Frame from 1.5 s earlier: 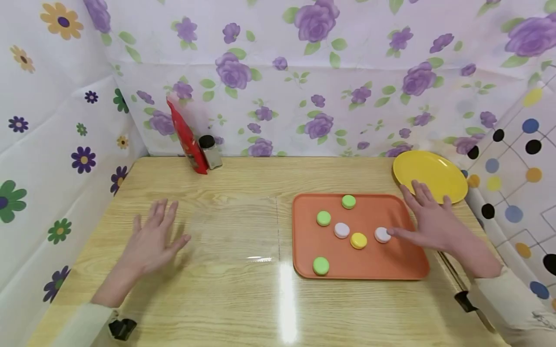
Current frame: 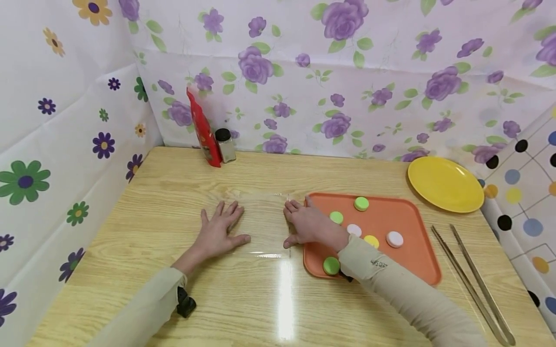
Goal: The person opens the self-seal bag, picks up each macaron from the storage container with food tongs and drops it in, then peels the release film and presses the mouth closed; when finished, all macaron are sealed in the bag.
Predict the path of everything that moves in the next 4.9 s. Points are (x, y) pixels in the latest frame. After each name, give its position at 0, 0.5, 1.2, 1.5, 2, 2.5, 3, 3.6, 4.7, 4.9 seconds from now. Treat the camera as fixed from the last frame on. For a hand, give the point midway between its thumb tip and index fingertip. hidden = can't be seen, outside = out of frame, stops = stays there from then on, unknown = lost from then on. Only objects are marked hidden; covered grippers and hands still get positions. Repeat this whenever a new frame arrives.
metal food tongs: (473, 283) (473, 283) (473, 283) (473, 283) (473, 283) (473, 283) (473, 283) (477, 279) (465, 268) (461, 268)

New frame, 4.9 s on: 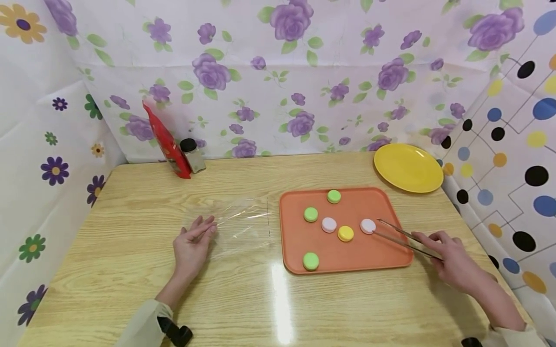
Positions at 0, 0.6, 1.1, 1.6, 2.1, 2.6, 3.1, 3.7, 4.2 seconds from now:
metal food tongs: (424, 247) (421, 246) (420, 245) (404, 236) (369, 225) (308, 220) (276, 222) (260, 225) (263, 226)
pale lilac macaron: (367, 226) (367, 226) (367, 227) (349, 221) (317, 219) (262, 224) (230, 234) (216, 242) (215, 245)
right hand: (413, 242) (407, 239) (406, 238) (390, 231) (358, 222) (300, 218) (269, 222) (255, 224) (261, 224)

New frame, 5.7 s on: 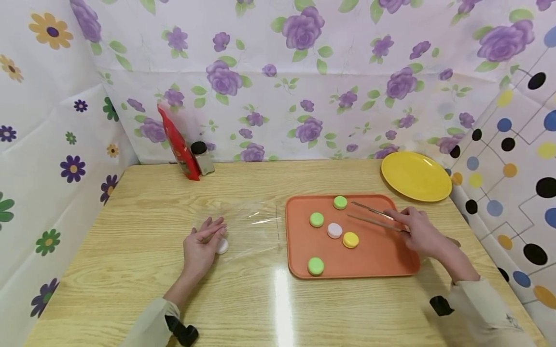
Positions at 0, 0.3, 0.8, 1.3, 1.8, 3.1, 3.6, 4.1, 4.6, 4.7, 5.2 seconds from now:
metal food tongs: (400, 225) (397, 219) (388, 214) (385, 214) (372, 213) (289, 222) (274, 223) (271, 225) (293, 222) (301, 221) (352, 221)
green macaron: (340, 202) (340, 202) (340, 202) (335, 204) (320, 206) (242, 230) (229, 230) stops
right hand: (386, 220) (383, 216) (374, 211) (370, 211) (357, 211) (279, 221) (266, 221) (263, 222) (284, 220) (293, 219) (337, 219)

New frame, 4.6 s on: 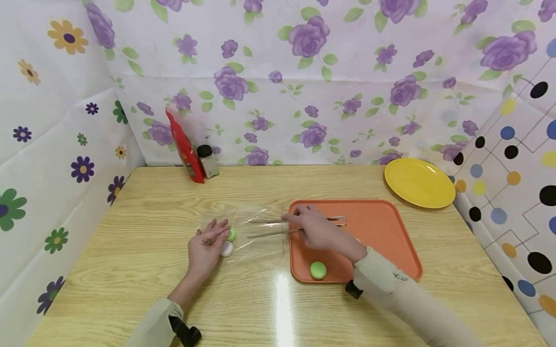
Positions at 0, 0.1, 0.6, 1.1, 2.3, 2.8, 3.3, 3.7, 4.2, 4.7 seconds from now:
metal food tongs: (296, 226) (305, 225) (355, 225) (372, 223) (368, 221) (352, 220) (315, 222) (292, 221) (280, 224) (276, 225)
green macaron: (320, 223) (320, 223) (320, 223) (320, 223) (317, 223) (303, 222) (268, 224) (246, 225) (236, 221) (238, 221)
right hand: (288, 223) (296, 222) (341, 223) (359, 220) (352, 220) (338, 218) (305, 218) (281, 220) (270, 221) (266, 221)

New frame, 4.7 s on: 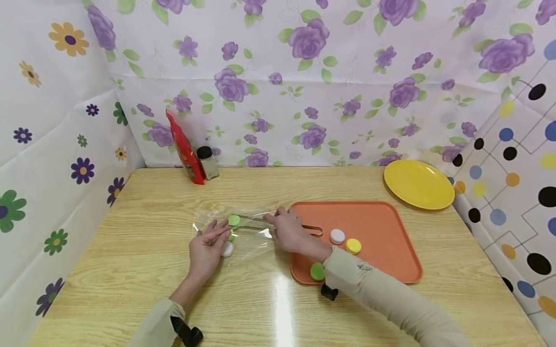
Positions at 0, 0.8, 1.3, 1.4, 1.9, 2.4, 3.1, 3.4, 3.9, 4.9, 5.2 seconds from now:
metal food tongs: (276, 227) (321, 232) (370, 240) (382, 245) (414, 261) (411, 261) (408, 259) (410, 258) (404, 256) (333, 231) (309, 229)
yellow macaron: (353, 246) (353, 246) (353, 246) (353, 246) (353, 246) (353, 246) (353, 246) (354, 247) (347, 245) (283, 231) (261, 235)
right hand: (266, 222) (310, 227) (357, 236) (368, 240) (395, 255) (395, 256) (391, 255) (391, 255) (386, 251) (321, 228) (299, 226)

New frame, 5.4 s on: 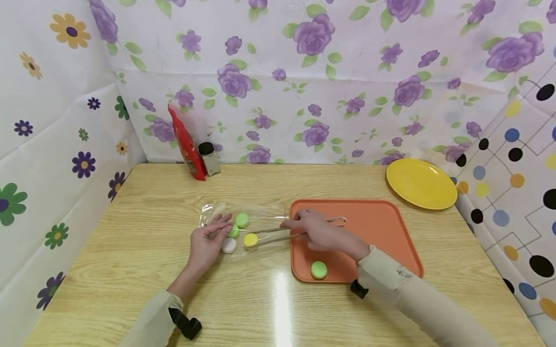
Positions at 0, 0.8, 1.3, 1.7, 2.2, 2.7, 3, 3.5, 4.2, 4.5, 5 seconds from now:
metal food tongs: (298, 229) (286, 235) (317, 231) (370, 235) (394, 245) (391, 244) (389, 243) (380, 239) (336, 232) (318, 230) (296, 229)
yellow macaron: (250, 240) (240, 252) stops
pale lilac macaron: (339, 234) (339, 234) (339, 234) (339, 234) (339, 234) (339, 234) (338, 234) (330, 231) (288, 231) (271, 232) (249, 235)
right hand: (289, 228) (277, 236) (309, 229) (357, 232) (380, 240) (376, 242) (372, 240) (363, 235) (323, 229) (307, 226) (284, 228)

